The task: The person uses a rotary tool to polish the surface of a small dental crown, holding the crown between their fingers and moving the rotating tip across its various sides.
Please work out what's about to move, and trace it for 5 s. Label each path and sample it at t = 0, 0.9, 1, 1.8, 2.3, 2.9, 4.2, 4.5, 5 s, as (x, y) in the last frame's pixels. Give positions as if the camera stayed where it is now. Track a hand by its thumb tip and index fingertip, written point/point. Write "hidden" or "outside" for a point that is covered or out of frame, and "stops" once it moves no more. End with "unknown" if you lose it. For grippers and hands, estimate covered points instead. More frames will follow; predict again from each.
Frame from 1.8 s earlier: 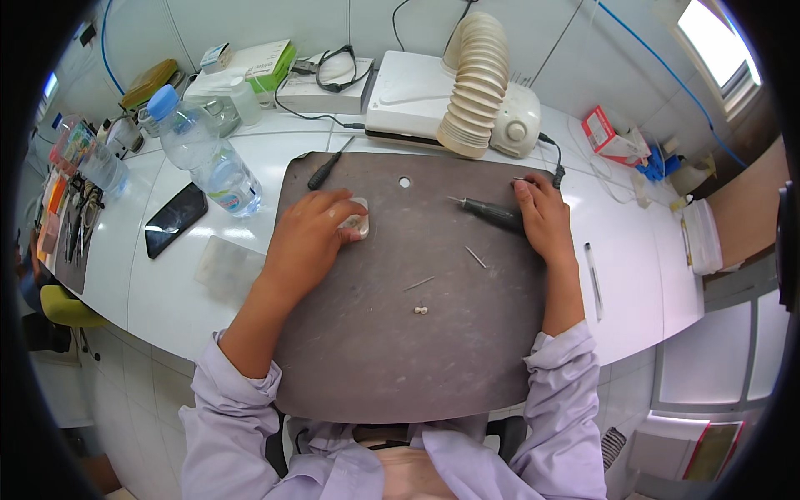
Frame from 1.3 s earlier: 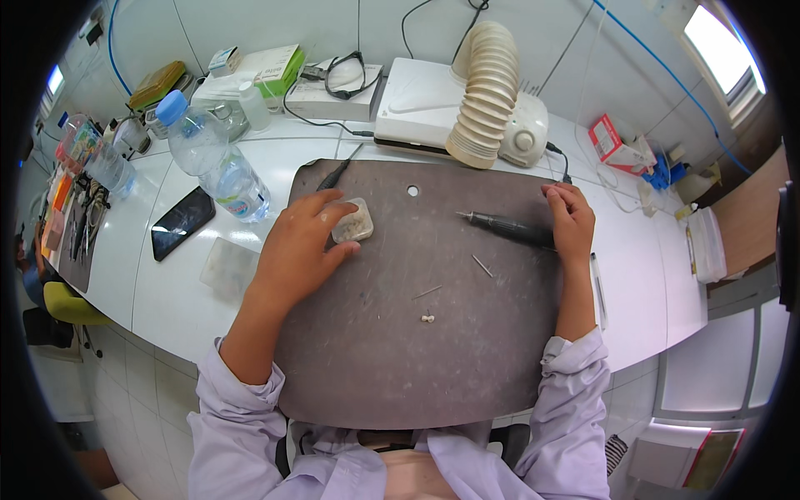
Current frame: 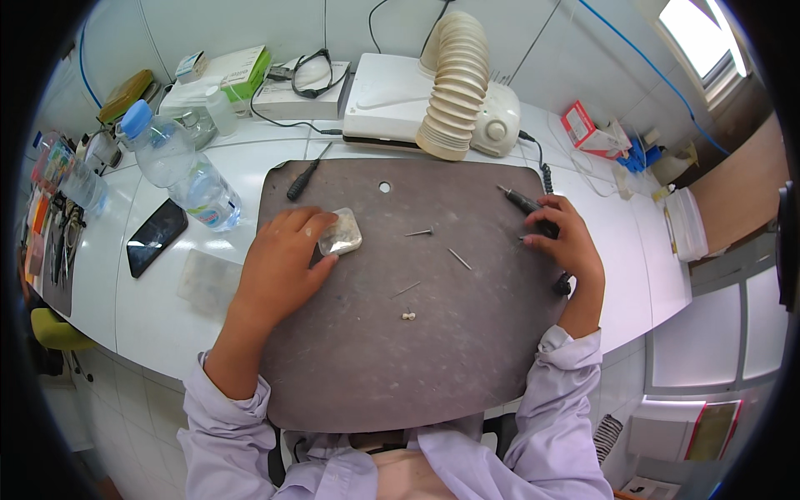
dark gray rotary handpiece: (534, 214) (459, 221) (459, 223) (505, 204) (458, 242) (426, 282) (434, 339) (434, 337) (421, 295)
metal bur with green tip: hidden (455, 232) (443, 230) (413, 266) stops
metal bur with tapered head: (500, 187) (412, 209) (412, 209) (479, 158) (411, 200) hidden hidden hidden (356, 267)
left hand: (328, 258)/(331, 220) (347, 264)/(352, 237) (350, 266)/(355, 241) (369, 278)/(368, 271) (365, 265)/(365, 249) (373, 274)/(363, 273) (392, 339)/(378, 338) (393, 339)/(380, 337) (408, 313)/(393, 295)
right hand: (533, 236)/(531, 218) (465, 243)/(466, 225) (460, 243)/(460, 223) (496, 216)/(504, 209) (444, 260)/(466, 244) (420, 304)/(424, 273) (437, 330)/(417, 332) (439, 325)/(426, 340) (416, 316)/(421, 284)

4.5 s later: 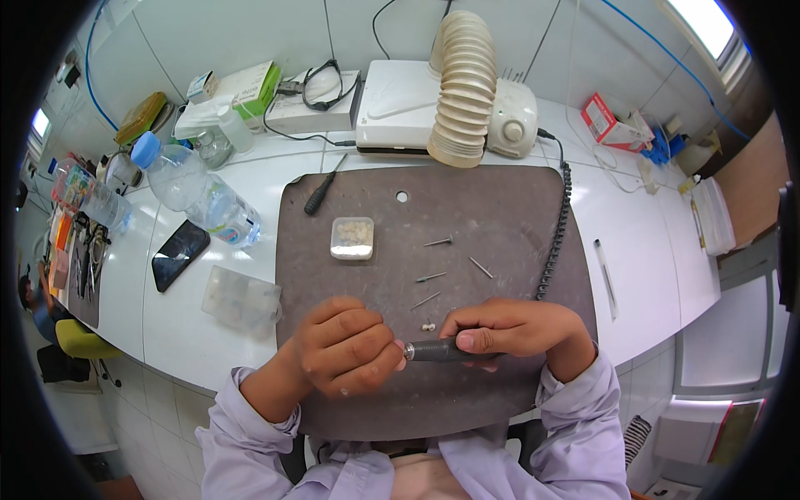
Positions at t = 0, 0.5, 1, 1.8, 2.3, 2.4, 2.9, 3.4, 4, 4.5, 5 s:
dark gray rotary handpiece: (450, 350) (437, 307) (432, 297) (429, 376) (503, 245) (532, 217) (486, 248) (465, 269) (456, 281) stops
thin needle bur: (425, 301) (425, 301) (425, 301) (425, 301) (425, 301) (425, 301) (433, 312) (386, 271) (394, 281) (394, 281) (395, 287)
metal bur with tapered head: hidden (371, 281) (352, 275) (363, 402) (372, 253) (378, 252) (386, 268) (394, 284) stops
left hand: (409, 353)/(394, 351) (426, 325)/(412, 307) (422, 320)/(404, 304) (443, 384)/(444, 351) (363, 273)/(360, 262) (373, 279)/(372, 265) (420, 314)/(424, 306) (367, 268)/(367, 268) (374, 282)/(381, 277) (373, 282)/(378, 278) (374, 288)/(384, 281)
right hand: (456, 337)/(445, 351) (433, 328)/(437, 297) (432, 322)/(448, 282) (448, 382)/(452, 361) (494, 264)/(504, 238) (513, 236)/(525, 216) (482, 261)/(495, 233) (463, 284)/(461, 254) (456, 297)/(454, 269) (455, 300)/(453, 270) (455, 304)/(453, 274)

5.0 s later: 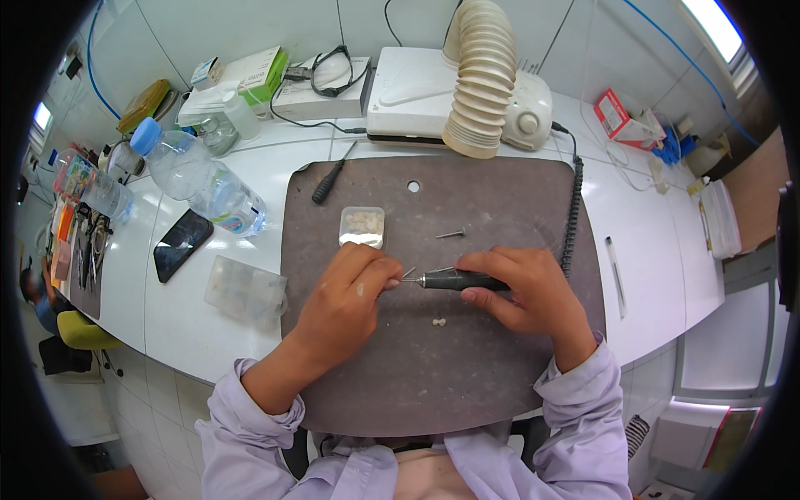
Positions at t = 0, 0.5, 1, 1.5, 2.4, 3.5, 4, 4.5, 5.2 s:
dark gray rotary handpiece: (469, 281) (471, 285) (470, 280) (464, 285) (466, 283) (494, 254) (539, 235) (649, 229) (662, 237)
thin needle bur: (408, 281) (406, 283) (404, 277) (405, 281) (406, 283) (442, 235) (529, 172) (637, 133) (630, 285)
left hand: (384, 281)/(395, 274) (387, 275)/(386, 271) (389, 268)/(378, 281) (401, 280)/(395, 284) (392, 288)/(397, 287) (391, 277)/(391, 270) (399, 293)/(401, 280) (392, 284)/(391, 273) (435, 324)/(438, 311)
right hand: (466, 298)/(466, 268) (464, 304)/(463, 272) (463, 298)/(462, 264) (456, 306)/(463, 270) (465, 300)/(475, 267) (512, 245)/(494, 247) (551, 264)/(527, 246) (644, 246)/(661, 176) (697, 208)/(647, 225)

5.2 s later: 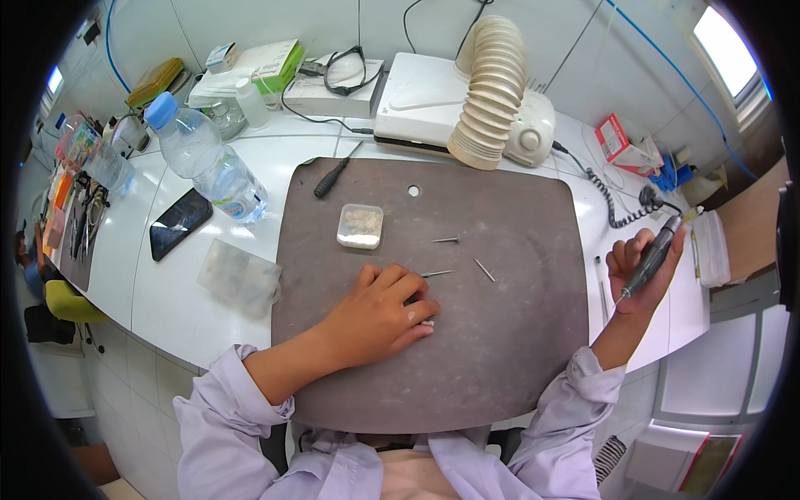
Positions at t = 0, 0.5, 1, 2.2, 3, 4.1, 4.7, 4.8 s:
dark gray rotary handpiece: (651, 260) (563, 273) (551, 282) (496, 351) (506, 339) (507, 359) stops
thin needle bur: (616, 304) (477, 235) (465, 245) (428, 294) (431, 289) (428, 319) stops
small ivory dental crown: (428, 324) hidden hidden (422, 308) (421, 309) (417, 319) stops
left hand: (424, 326)/(429, 314) (415, 324)/(418, 317) (410, 329)/(414, 323) (412, 322)/(409, 312) (413, 313)/(424, 310) stops
right hand: (688, 235)/(638, 247) (549, 308)/(535, 249) (532, 314)/(513, 256) (444, 359)/(449, 317) (455, 342)/(459, 304) (452, 357)/(472, 329) stops

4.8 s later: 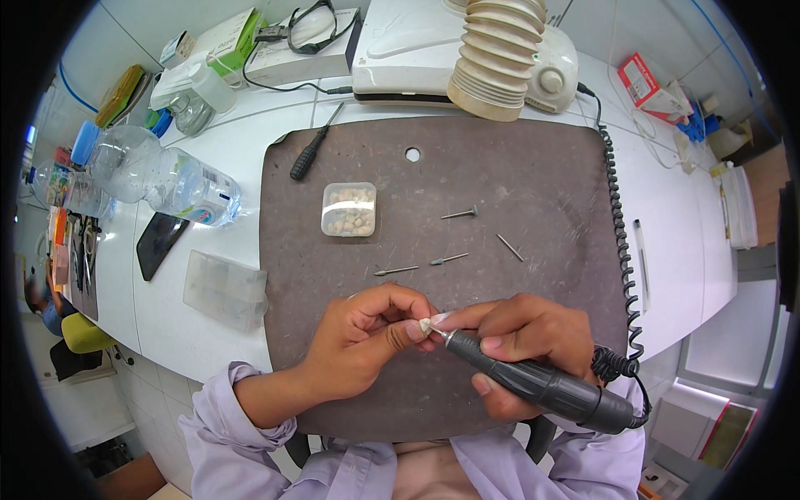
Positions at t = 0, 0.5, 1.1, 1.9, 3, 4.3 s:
dark gray rotary handpiece: (538, 382) (540, 382) (551, 366) (548, 356) (529, 392) (531, 393)
thin needle bur: (438, 330) (439, 331) (442, 323) (449, 290) (440, 335) (442, 338)
small ivory dental crown: (425, 325) (426, 326) (430, 338) (438, 332) (433, 336) (437, 339)
left hand: (420, 327)/(433, 317) (419, 327)/(433, 321) (414, 340)/(433, 335) (424, 347)/(414, 330) stops
right hand: (470, 378)/(493, 350) (473, 375)/(492, 352) (487, 377)/(504, 337) (473, 372)/(486, 323) (467, 396)/(495, 359) (469, 395)/(497, 363)

